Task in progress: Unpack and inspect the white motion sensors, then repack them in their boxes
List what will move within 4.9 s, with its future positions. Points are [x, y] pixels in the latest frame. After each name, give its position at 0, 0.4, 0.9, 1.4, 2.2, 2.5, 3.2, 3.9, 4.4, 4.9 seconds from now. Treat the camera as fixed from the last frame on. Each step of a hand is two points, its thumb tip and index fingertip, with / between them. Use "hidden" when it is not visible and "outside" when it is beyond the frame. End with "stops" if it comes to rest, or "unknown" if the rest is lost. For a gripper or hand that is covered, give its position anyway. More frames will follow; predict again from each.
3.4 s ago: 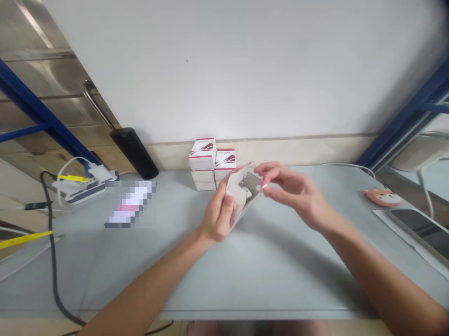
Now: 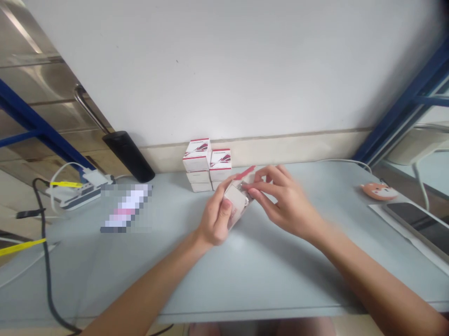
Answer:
white and red sensor box: [238, 200] [236, 209] [241, 212] [238, 212] [236, 200] [225, 173] [233, 157] [325, 146] [325, 145] [323, 137]
white and red sensor box: [197, 155] [197, 155] [197, 155] [197, 155] [197, 155] [197, 155] [210, 158] [298, 147] [298, 145] [263, 152]
white and red sensor box: [220, 163] [220, 163] [220, 163] [220, 163] [220, 163] [224, 168] [231, 177] hidden hidden hidden
white and red sensor box: [199, 176] [199, 176] [199, 176] [199, 176] [199, 176] [203, 178] [211, 181] [300, 166] [299, 165] [295, 159]
white and red sensor box: [201, 187] [201, 187] [201, 187] [201, 187] [201, 187] [204, 188] [212, 191] [304, 177] [303, 176] [297, 178]
white and red sensor box: [216, 186] [216, 186] [216, 186] [216, 186] hidden hidden [233, 187] hidden hidden hidden
left hand: [227, 199]/[237, 175] [222, 190]/[228, 173] [232, 196]/[243, 188] [245, 215]/[239, 181] [236, 191]/[229, 177] [194, 169]/[198, 158] [193, 169]/[200, 160] [308, 163]/[284, 145] [313, 160]/[284, 141] [254, 148]/[261, 150]
right hand: [254, 191]/[245, 190] [251, 192]/[247, 178] [248, 203]/[251, 182] [253, 203]/[250, 202] [241, 209]/[238, 178] [235, 183]/[245, 159] [246, 160]/[241, 155] [345, 151]/[329, 154] [345, 149]/[330, 152] [314, 152]/[311, 144]

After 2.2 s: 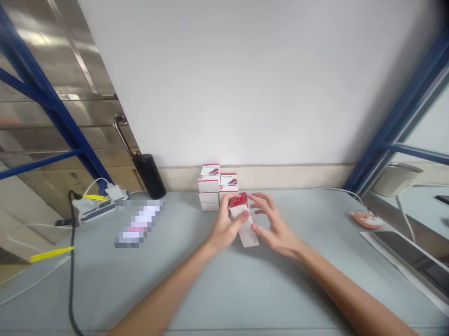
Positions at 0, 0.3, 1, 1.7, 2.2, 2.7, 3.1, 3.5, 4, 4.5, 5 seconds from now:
white and red sensor box: [243, 219] [235, 195] [240, 181] [319, 176] [318, 175] [315, 169] [317, 177] stops
white and red sensor box: [209, 177] [209, 177] [220, 181] [296, 175] [296, 174] [266, 178] [248, 202] [250, 214] [252, 216] [258, 222] [254, 223]
white and red sensor box: [229, 183] [232, 188] [239, 199] hidden hidden hidden [321, 195] stops
white and red sensor box: [209, 197] [213, 198] [220, 201] [298, 192] [297, 191] [294, 186] stops
white and red sensor box: [210, 206] [214, 208] [221, 210] [302, 202] [301, 201] [296, 203] stops
white and red sensor box: hidden hidden [240, 208] hidden hidden hidden [315, 204] stops
left hand: [246, 210]/[239, 198] [213, 190]/[215, 181] [208, 190]/[212, 182] [305, 190]/[284, 173] [309, 188]/[283, 169] [260, 176]/[264, 177] [232, 198]/[248, 206] [251, 223]/[249, 200] [250, 224]/[252, 203] [251, 237]/[261, 236] [255, 233]/[258, 214]
right hand: [249, 227]/[247, 200] [246, 204]/[252, 184] [252, 185]/[247, 179] [335, 182]/[322, 183] [334, 180]/[323, 181] [308, 181]/[305, 175] [264, 191]/[259, 188] [250, 215]/[247, 200] [261, 208]/[251, 201] [270, 193]/[261, 202] [270, 203]/[262, 205]

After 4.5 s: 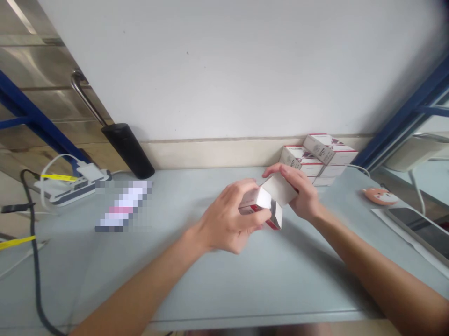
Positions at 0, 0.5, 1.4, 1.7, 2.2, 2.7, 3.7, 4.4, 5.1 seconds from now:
white and red sensor box: [261, 202] [257, 204] [248, 192] [244, 192] [234, 187] [231, 181] [226, 185] stops
small white mounting bracket: hidden hidden [256, 185] [256, 184] [265, 172] [269, 191] stops
left hand: [253, 220]/[266, 219] [257, 215]/[264, 193] [247, 200]/[249, 188] [244, 198]/[247, 183] [234, 190]/[231, 173] [230, 189]/[237, 182] [232, 192]/[242, 185] stops
right hand: [278, 168]/[266, 178] [276, 180]/[267, 182] [260, 188]/[256, 181] [260, 188]/[255, 182] [266, 176]/[268, 176] [264, 180]/[257, 178] [254, 196]/[249, 196] [261, 184]/[264, 186] [261, 182]/[265, 187]

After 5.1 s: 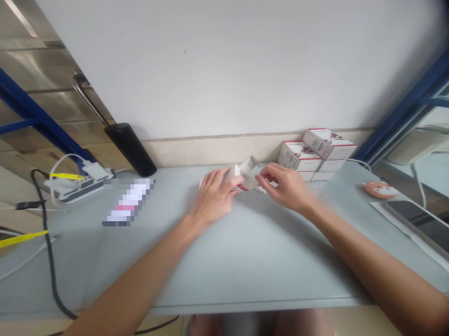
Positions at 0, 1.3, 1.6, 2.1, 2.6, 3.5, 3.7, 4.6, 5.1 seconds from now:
white and red sensor box: [226, 181] [235, 182] [221, 174] [221, 176] [216, 178] stops
white motion sensor: hidden hidden [268, 161] [263, 168] [253, 183] [257, 200] [249, 199] [244, 195] [250, 195]
clear plastic bag: hidden hidden [265, 163] [265, 167] [255, 178] [294, 148] [282, 161] [256, 170] [256, 170]
left hand: [233, 188]/[242, 180] [241, 192]/[254, 183] [228, 182]/[238, 164] [224, 181]/[236, 166] [251, 185]/[251, 184] [258, 198]/[259, 191] [244, 187]/[259, 191] [237, 188]/[252, 187] [242, 189]/[254, 186]
right hand: [259, 178]/[263, 183] [253, 178]/[253, 182] [283, 149]/[283, 157] [283, 152]/[285, 161] [263, 163]/[266, 168] [310, 145]/[313, 141] [280, 164]/[275, 160] [258, 171]/[268, 186] [286, 153]/[297, 161]

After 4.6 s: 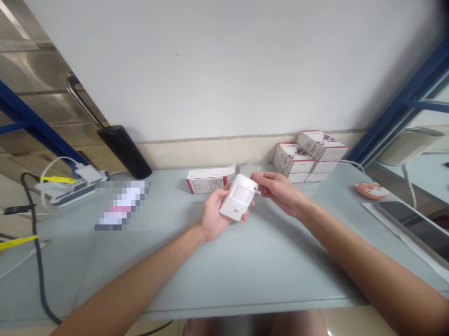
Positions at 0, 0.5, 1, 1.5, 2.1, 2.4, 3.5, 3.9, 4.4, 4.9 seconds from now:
white motion sensor: [238, 198] [243, 198] [241, 200] [248, 204] [238, 204] [238, 203] [234, 197] [233, 195] [233, 196] [237, 198]
clear plastic bag: [249, 172] [249, 172] [249, 172] [249, 172] [249, 172] [249, 172] [249, 172] [252, 173] [273, 153] [261, 167]
left hand: [230, 190]/[246, 189] [235, 192]/[247, 188] [234, 194]/[243, 192] [241, 197]/[252, 195] [229, 196]/[245, 195] [230, 195]/[243, 191] [227, 186]/[242, 192] [228, 185]/[240, 189] [228, 187]/[237, 185] [232, 189]/[246, 189]
right hand: [251, 174]/[261, 188] [279, 156]/[290, 163] [314, 133]/[324, 154] [338, 134]/[347, 146] [340, 129]/[343, 134] [335, 129]/[343, 134] [252, 178]/[251, 183] [255, 184]/[255, 179] [295, 147]/[288, 155] [280, 155]/[275, 161]

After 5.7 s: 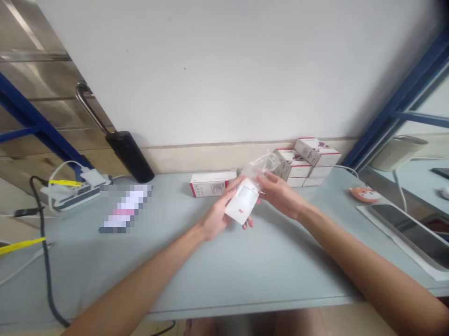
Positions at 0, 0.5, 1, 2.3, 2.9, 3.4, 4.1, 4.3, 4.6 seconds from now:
white motion sensor: [243, 202] [243, 198] [250, 193] [247, 192] [247, 195] [241, 183] [244, 190] [244, 193] [245, 195]
clear plastic bag: [260, 170] [258, 173] [254, 175] [249, 188] [249, 191] [248, 182] [249, 186] [249, 190] [249, 193]
left hand: [237, 189]/[242, 175] [239, 188]/[242, 188] [239, 194]/[234, 178] [251, 207]/[241, 180] [253, 208]/[245, 191] [239, 189]/[227, 171] [242, 200]/[248, 185] [241, 201]/[246, 187] [244, 207]/[249, 185]
right hand: [260, 173]/[250, 172] [253, 184]/[250, 176] [249, 194]/[249, 176] [249, 212]/[247, 203] [249, 215]/[242, 205] [263, 175]/[261, 173] [263, 172]/[254, 175] [257, 183]/[254, 184] [256, 181]/[256, 185]

